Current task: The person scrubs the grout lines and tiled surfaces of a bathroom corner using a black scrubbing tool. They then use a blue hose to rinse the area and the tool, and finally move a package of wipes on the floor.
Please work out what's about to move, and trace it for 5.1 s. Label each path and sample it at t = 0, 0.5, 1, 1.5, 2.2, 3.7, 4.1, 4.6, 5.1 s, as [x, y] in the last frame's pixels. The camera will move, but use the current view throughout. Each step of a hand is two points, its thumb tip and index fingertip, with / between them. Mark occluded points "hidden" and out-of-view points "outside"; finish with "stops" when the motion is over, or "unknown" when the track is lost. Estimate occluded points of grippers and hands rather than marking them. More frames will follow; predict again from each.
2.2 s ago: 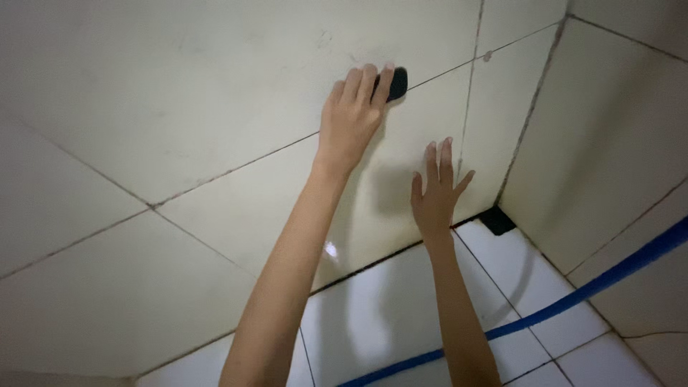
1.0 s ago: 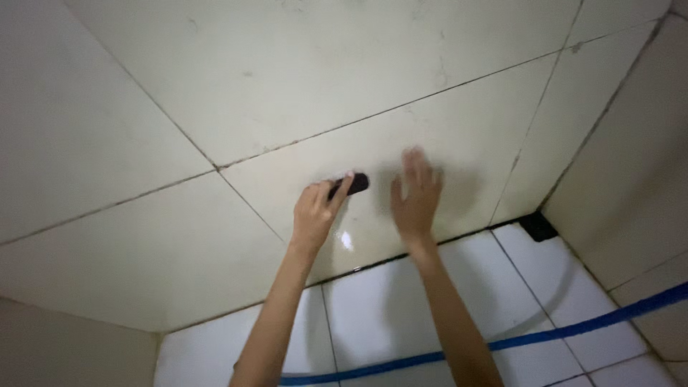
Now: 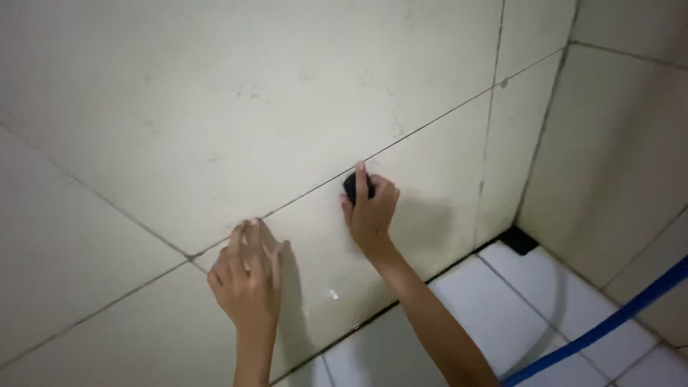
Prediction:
black scrub brush: [359, 188] [372, 162] [436, 149] [429, 112] [445, 87] [315, 268] [293, 259] [295, 213] [287, 281]
left hand: [279, 249]/[255, 228] [266, 244]/[235, 215] [266, 245]/[230, 217] [273, 252]/[238, 225] [278, 241]/[239, 220] [243, 300]/[217, 278] [229, 308]/[206, 290] [224, 320]/[198, 296] [225, 323]/[207, 295]
right hand: [344, 193]/[363, 166] [361, 164]/[384, 139] [426, 144]/[461, 129] [413, 123]/[447, 99] [429, 97]/[465, 70] [314, 275]/[301, 267] [297, 269]/[282, 250] [298, 230]/[284, 209] [297, 283]/[270, 283]

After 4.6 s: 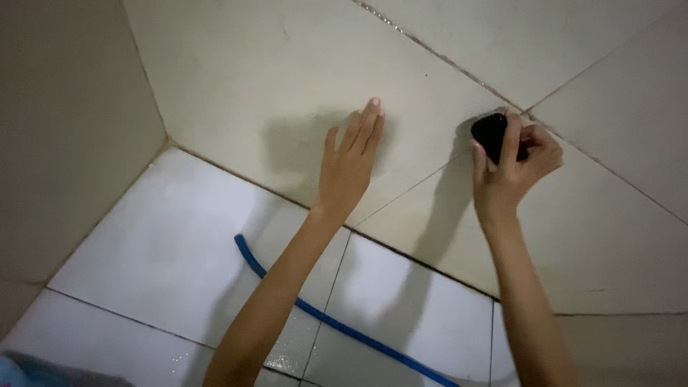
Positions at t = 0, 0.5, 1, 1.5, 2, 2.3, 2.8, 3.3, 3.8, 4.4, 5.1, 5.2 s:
black scrub brush: [499, 138] [414, 173] [413, 153] [484, 103] [373, 183] [451, 116] [366, 204] [397, 174] [403, 193] [363, 186] [310, 266] [315, 294]
left hand: [362, 147]/[378, 111] [362, 151]/[382, 118] [356, 146]/[381, 112] [355, 137]/[377, 104] [357, 139]/[373, 102] [339, 132]/[363, 96] [338, 132]/[364, 96] [334, 135]/[365, 101] [338, 152]/[364, 121] [333, 153]/[349, 131] [295, 257]/[297, 245] [328, 258]/[331, 246]
right hand: [474, 151]/[503, 126] [413, 181]/[406, 161] [413, 158]/[408, 136] [463, 121]/[486, 89] [369, 181]/[371, 171] [446, 134]/[450, 104] [371, 212]/[354, 199] [393, 181]/[389, 163] [399, 193]/[408, 195] [361, 193]/[348, 178] [314, 270]/[327, 246] [350, 263]/[358, 247]

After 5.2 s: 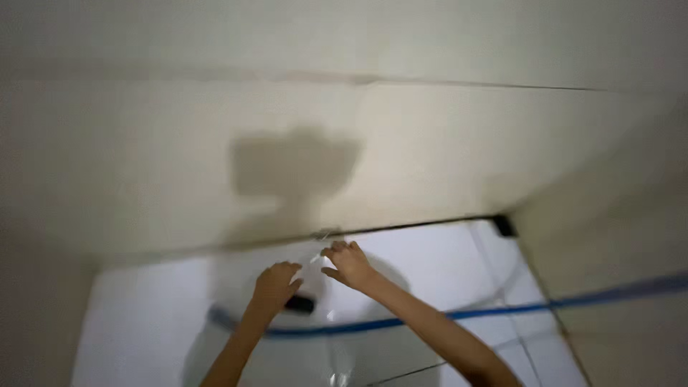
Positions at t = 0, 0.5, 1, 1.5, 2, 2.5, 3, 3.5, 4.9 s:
blue hose: [462, 315] [462, 315] [462, 315] [462, 315] [462, 315] [462, 315] outside outside outside
left hand: [303, 279]/[301, 267] [595, 139]/[598, 110] outside outside [647, 186]/[653, 163] [223, 329]/[211, 343] [228, 343]/[228, 328] [274, 337]/[266, 323] [261, 261]/[256, 243]
right hand: [325, 272]/[325, 254] outside outside outside [663, 88]/outside [250, 327]/[251, 311] [241, 342]/[233, 325] [243, 298]/[243, 311] [300, 243]/[296, 230]

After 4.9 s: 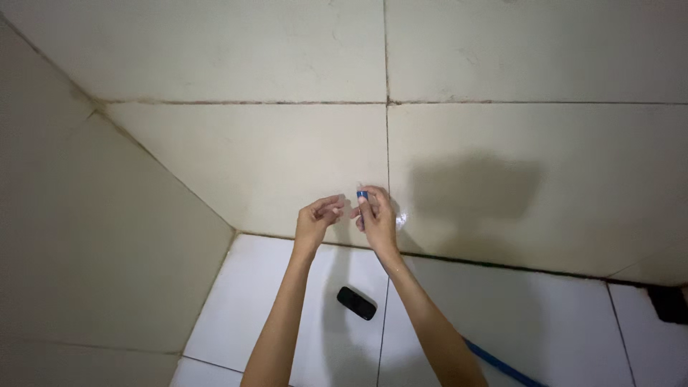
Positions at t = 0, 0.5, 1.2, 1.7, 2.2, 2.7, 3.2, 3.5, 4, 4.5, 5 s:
black scrub brush: [357, 303] [357, 303] [357, 303] [357, 303] [357, 303] [357, 303] [358, 278] [336, 280] [291, 140] [265, 86] [222, 100]
blue hose: [478, 352] [395, 298] [384, 259] [382, 247] [376, 351] [385, 358] [376, 357] [339, 350] [349, 299] [341, 265] [289, 267]
left hand: [336, 210]/[337, 198] [343, 210]/[346, 202] [344, 170]/[350, 161] [345, 172]/[356, 177] [361, 287]/[368, 299] [381, 301]/[383, 294] [343, 278]/[335, 262] [324, 241]/[320, 224] [332, 137]/[323, 128] [290, 93]/[284, 88] [283, 141]/[288, 147]
right hand: [361, 200]/[361, 191] [359, 199]/[361, 194] [360, 148]/[361, 140] [363, 152]/[363, 144] [350, 244]/[347, 254] [357, 252]/[358, 259] [361, 290]/[362, 269] [361, 293]/[357, 270] [376, 151]/[370, 123] [327, 101]/[320, 85] [315, 123]/[302, 108]

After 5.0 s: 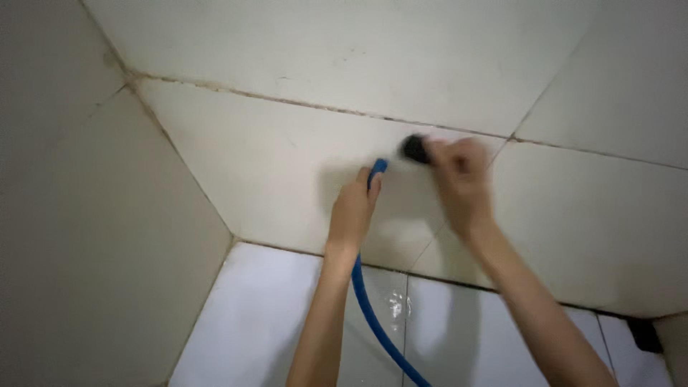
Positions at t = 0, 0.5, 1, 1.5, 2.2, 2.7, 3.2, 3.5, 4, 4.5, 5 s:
black scrub brush: [426, 152] [383, 196] [336, 199] [316, 160] [278, 140] [241, 192] [127, 72] [144, 180] [303, 230] [256, 205] [394, 269]
blue hose: [369, 314] [387, 318] [348, 327] [364, 326] [326, 330] [331, 314] [299, 319] [298, 321] [303, 329] [311, 333] [356, 362]
left hand: [378, 174]/[372, 177] [351, 183]/[347, 184] [337, 164]/[336, 163] [317, 158]/[318, 161] [292, 166]/[295, 170] [262, 136]/[269, 142] [204, 118]/[221, 126] [212, 171]/[228, 186] [252, 203]/[260, 216] [260, 203]/[264, 213] [357, 269]/[361, 278]
right hand: [429, 166]/[424, 149] [396, 196]/[400, 190] [367, 196]/[366, 187] [370, 164]/[352, 140] [343, 145]/[323, 122] [304, 169]/[311, 166] [221, 76]/[202, 52] [237, 161]/[214, 145] [349, 229]/[331, 216] [311, 207]/[293, 193] [398, 270]/[401, 262]

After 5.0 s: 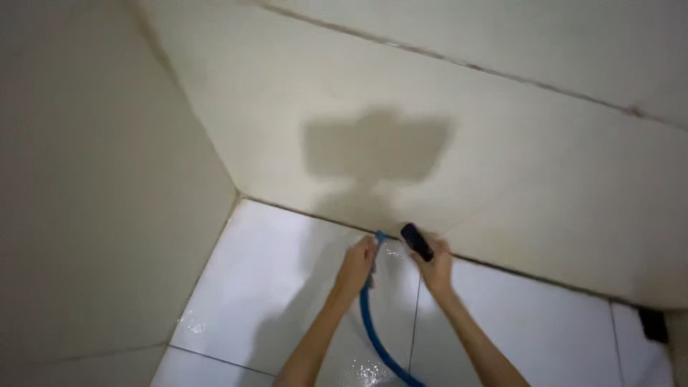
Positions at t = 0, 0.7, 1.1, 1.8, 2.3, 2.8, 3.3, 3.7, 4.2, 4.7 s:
black scrub brush: [417, 242] [387, 270] [383, 282] [401, 208] [404, 207] [458, 163] [402, 204] [429, 150] [427, 189] [406, 199]
blue hose: [371, 331] [414, 335] [420, 349] [449, 328] [444, 319] [440, 314] [445, 309] [464, 312] [462, 331] [455, 332]
left hand: [374, 241]/[378, 249] [388, 267]/[380, 274] [371, 271]/[385, 273] [409, 220]/[417, 202] [400, 214]/[428, 205] [462, 173]/[490, 162] [403, 213]/[430, 196] [436, 169]/[461, 145] [419, 194]/[460, 189] [397, 205]/[433, 196]
right hand: [416, 243]/[419, 235] [394, 268]/[385, 278] [402, 272]/[388, 288] [431, 245]/[425, 234] [436, 242]/[431, 233] [429, 245]/[424, 235] [435, 237]/[431, 226] [451, 215]/[443, 207] [460, 214]/[450, 207] [446, 231]/[433, 242]

